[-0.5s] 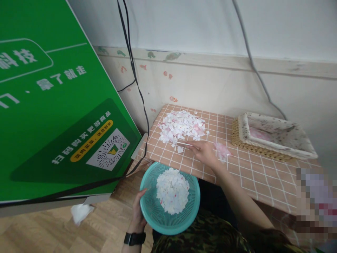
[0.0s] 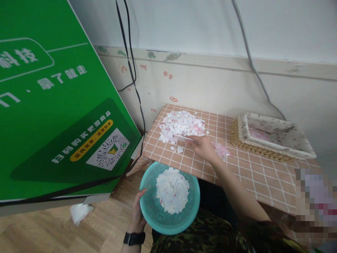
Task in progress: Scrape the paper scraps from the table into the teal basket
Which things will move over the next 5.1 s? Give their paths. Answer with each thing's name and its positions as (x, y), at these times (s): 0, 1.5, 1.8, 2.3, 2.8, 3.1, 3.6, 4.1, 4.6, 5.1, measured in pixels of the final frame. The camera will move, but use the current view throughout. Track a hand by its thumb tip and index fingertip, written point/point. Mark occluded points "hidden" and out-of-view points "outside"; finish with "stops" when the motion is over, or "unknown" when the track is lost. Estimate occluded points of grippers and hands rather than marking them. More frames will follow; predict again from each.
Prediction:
white flat scraper: (184, 139) (186, 141) (189, 147) (187, 142) (192, 147) (191, 150) (192, 146) (185, 153) (185, 146) (182, 147)
right hand: (190, 141)/(186, 140) (192, 143)/(188, 141) (195, 146)/(191, 146) (192, 140)/(187, 141) (199, 149)/(196, 148) (199, 151)/(196, 151) (196, 147)/(193, 145) (192, 154)/(187, 153) (191, 148)/(188, 147) (187, 147)/(185, 145)

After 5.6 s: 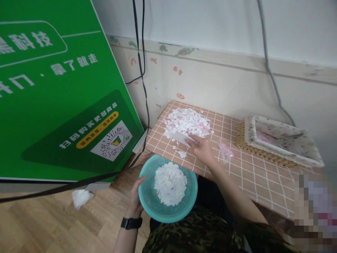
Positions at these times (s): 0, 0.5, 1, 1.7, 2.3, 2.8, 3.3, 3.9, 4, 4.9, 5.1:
teal plastic basket: (168, 189) (168, 189) (169, 188) (168, 188) (168, 188) (173, 192) (180, 192) stops
white flat scraper: (184, 139) (182, 145) (191, 151) (184, 153) (197, 147) (196, 139) (186, 137) (183, 136) (184, 135) (187, 132) (183, 132)
left hand: (146, 179)/(150, 177) (146, 178)/(149, 177) (147, 178)/(151, 177) (146, 176)/(150, 174) (145, 177)/(149, 176) (153, 180)/(155, 180) (160, 179)/(164, 180) stops
right hand: (189, 140)/(186, 138) (189, 146)/(185, 145) (198, 156)/(193, 153) (191, 157)/(184, 152) (202, 151)/(198, 147) (201, 143)/(198, 140) (192, 138)/(188, 136) (189, 135)/(186, 134) (189, 134)/(187, 134) (190, 131)/(188, 130) (188, 132)/(186, 132)

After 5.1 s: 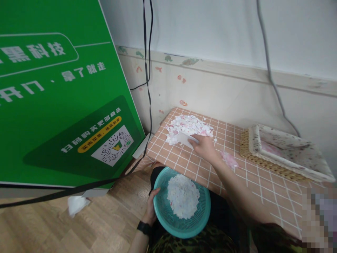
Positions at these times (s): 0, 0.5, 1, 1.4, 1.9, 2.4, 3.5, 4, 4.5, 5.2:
white flat scraper: (186, 140) (185, 137) (186, 141) (194, 145) (203, 149) (210, 148) (210, 153) (208, 151) (205, 151) (206, 147)
right hand: (192, 140)/(189, 140) (191, 136)/(189, 138) (192, 140)/(191, 143) (202, 144)/(199, 144) (209, 149)/(206, 148) (217, 149)/(214, 146) (217, 154)/(213, 153) (216, 152)/(211, 150) (213, 151)/(208, 151) (212, 146)/(209, 145)

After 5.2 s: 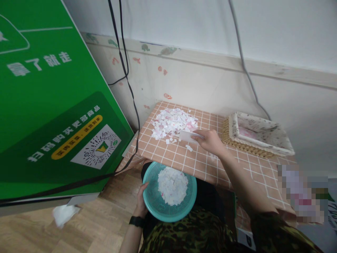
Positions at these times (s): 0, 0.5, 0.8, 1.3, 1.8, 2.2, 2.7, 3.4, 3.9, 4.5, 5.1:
white flat scraper: (190, 137) (188, 138) (188, 142) (189, 137) (191, 137) (191, 140) (180, 137) (186, 140) (191, 138) (173, 138) (174, 143)
right hand: (195, 136)/(192, 135) (195, 139)/(193, 139) (196, 142)/(193, 141) (196, 139)/(194, 137) (198, 138)/(196, 137) (198, 142)/(194, 141) (186, 138)/(180, 136) (192, 139)/(188, 139) (195, 137)/(193, 136) (178, 136)/(177, 137) (180, 140)/(179, 144)

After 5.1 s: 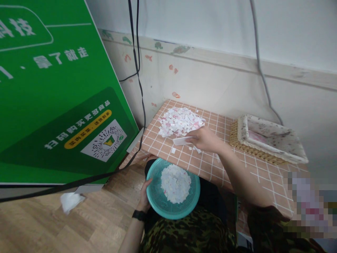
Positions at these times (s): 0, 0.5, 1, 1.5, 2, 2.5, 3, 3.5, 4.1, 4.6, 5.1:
white flat scraper: (182, 141) (174, 154) (213, 154) (204, 158) (200, 167) (198, 151) (195, 152) (193, 151) (198, 159) (194, 156) (196, 140)
right hand: (188, 139)/(188, 142) (181, 167)/(173, 156) (217, 161)/(212, 155) (214, 164)/(206, 158) (212, 175)/(205, 168) (205, 152)/(200, 148) (205, 156)/(199, 153) (200, 154)/(195, 152) (206, 163)/(199, 157) (203, 162)/(196, 156) (204, 144)/(200, 141)

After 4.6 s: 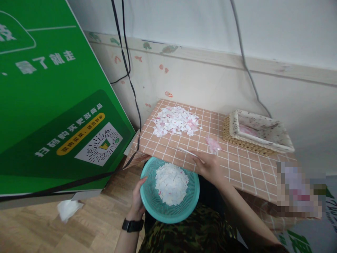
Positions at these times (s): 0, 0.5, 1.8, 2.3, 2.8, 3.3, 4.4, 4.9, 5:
white flat scraper: (187, 153) (189, 137) (176, 133) (177, 131) (178, 135) (178, 134) (181, 131) (178, 133) (179, 133)
right hand: (196, 158)/(189, 153) (197, 141)/(194, 138) (182, 135)/(181, 135) (183, 135)/(181, 134) (185, 136)/(184, 136) (185, 135)/(183, 135) (187, 131)/(186, 132) (184, 132)/(184, 134) (184, 132)/(183, 134)

